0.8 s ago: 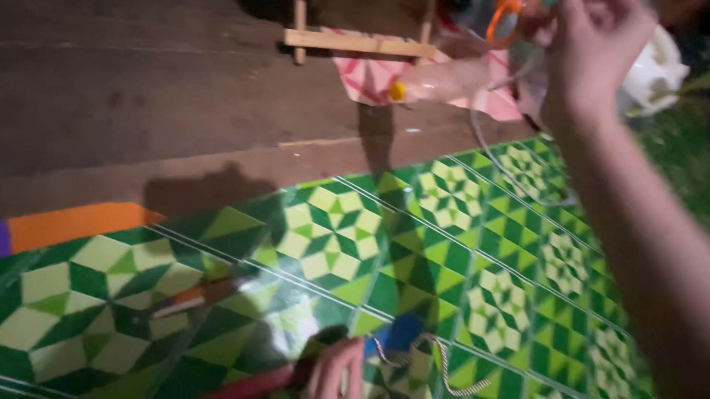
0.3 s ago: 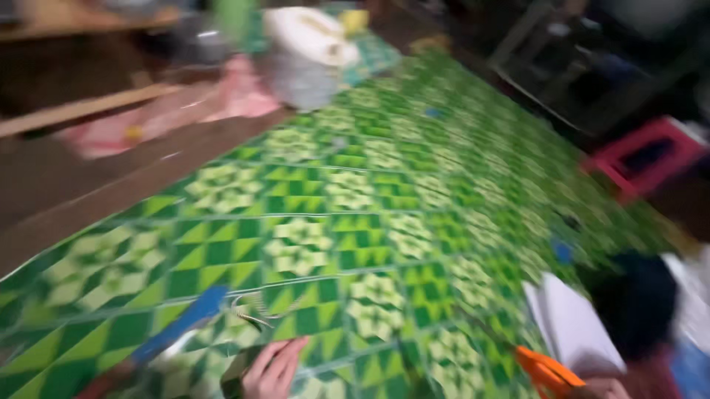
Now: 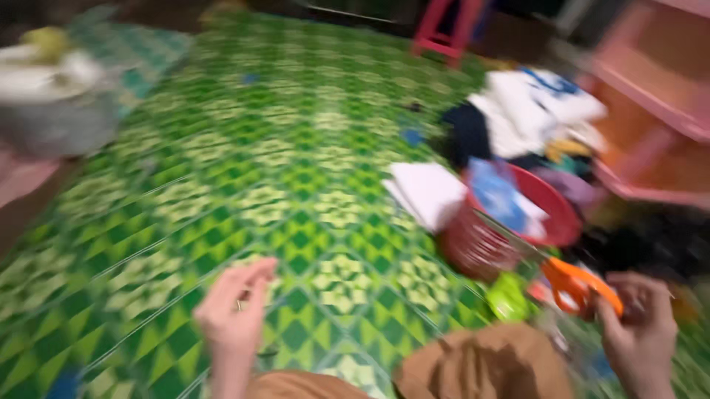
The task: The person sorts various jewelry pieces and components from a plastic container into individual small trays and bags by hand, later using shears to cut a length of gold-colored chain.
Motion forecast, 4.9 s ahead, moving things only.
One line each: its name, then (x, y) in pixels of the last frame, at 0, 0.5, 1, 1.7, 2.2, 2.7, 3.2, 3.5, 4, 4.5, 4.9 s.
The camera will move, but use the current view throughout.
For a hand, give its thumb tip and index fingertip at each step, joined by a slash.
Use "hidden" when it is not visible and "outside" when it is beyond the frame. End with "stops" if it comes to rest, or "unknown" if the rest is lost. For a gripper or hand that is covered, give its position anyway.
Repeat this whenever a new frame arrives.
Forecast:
orange-handled scissors: (551, 269) outside outside outside (695, 363) (701, 386) outside outside outside outside outside
length of gold chain: (242, 301) (658, 360) outside (707, 359) outside outside outside outside outside outside outside
left hand: (264, 272)/(265, 262) outside outside outside outside outside outside outside outside outside outside
right hand: (599, 292)/(614, 283) outside outside outside outside/(709, 377) (679, 394)/(678, 380) outside outside outside outside outside

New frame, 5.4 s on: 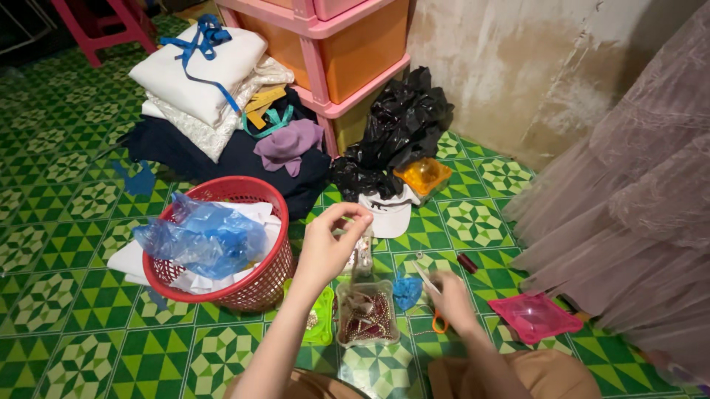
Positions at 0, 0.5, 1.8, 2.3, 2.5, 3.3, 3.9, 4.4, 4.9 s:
length of gold chain: (355, 264) (360, 254) (401, 298) (414, 333) (415, 351) (405, 310) (380, 276) (371, 272) (365, 270)
left hand: (368, 220)/(367, 217) (353, 232)/(355, 230) (379, 261)/(387, 240) (371, 288)/(376, 281) (375, 313)/(381, 307) (382, 257)/(384, 246) (366, 257)/(369, 248) (361, 255)/(364, 249) (354, 252)/(357, 246)
right hand: (427, 290)/(428, 274) (391, 244)/(383, 237) (392, 255)/(388, 248) (393, 274)/(389, 275) (397, 284)/(390, 290) (392, 264)/(387, 262) (379, 259)/(374, 256) (379, 262)/(377, 259) (377, 269)/(374, 257)

